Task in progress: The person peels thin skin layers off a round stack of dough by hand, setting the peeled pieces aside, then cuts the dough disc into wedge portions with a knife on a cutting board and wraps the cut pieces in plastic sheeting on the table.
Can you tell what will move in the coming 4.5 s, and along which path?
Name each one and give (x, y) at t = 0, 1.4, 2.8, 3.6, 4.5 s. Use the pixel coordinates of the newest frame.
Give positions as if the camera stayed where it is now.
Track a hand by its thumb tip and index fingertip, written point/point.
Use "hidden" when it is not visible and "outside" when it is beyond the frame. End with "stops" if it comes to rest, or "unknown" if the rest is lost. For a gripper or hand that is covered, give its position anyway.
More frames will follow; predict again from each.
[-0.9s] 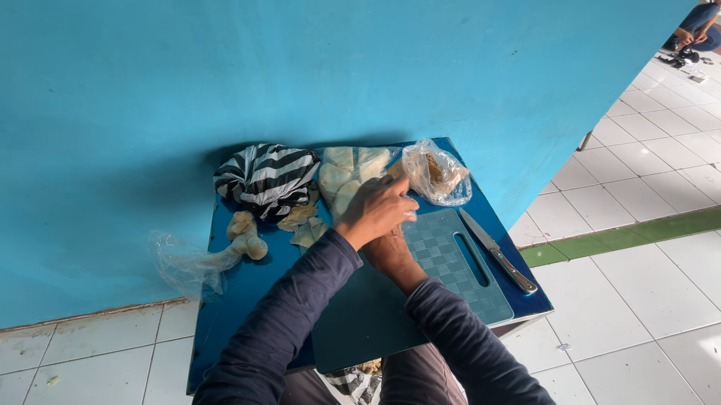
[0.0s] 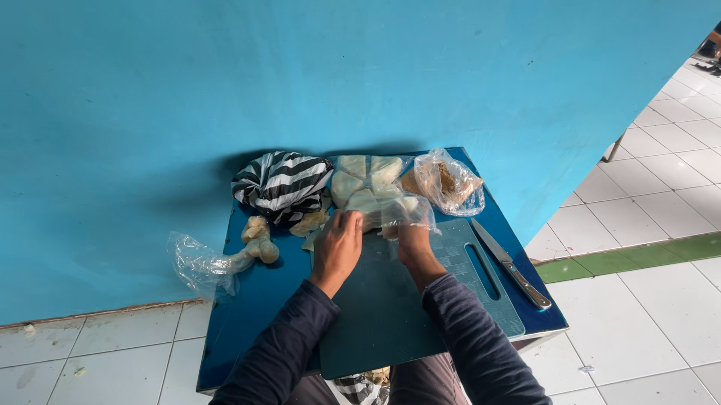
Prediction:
left hand: (363, 218)/(358, 216) (370, 244)/(369, 229) (372, 243)/(348, 236) (352, 224)/(342, 213) (355, 241)/(340, 211)
right hand: (394, 191)/(399, 184) (399, 230)/(411, 200) (397, 233)/(405, 231) (408, 218)/(409, 213) (418, 222)/(420, 217)

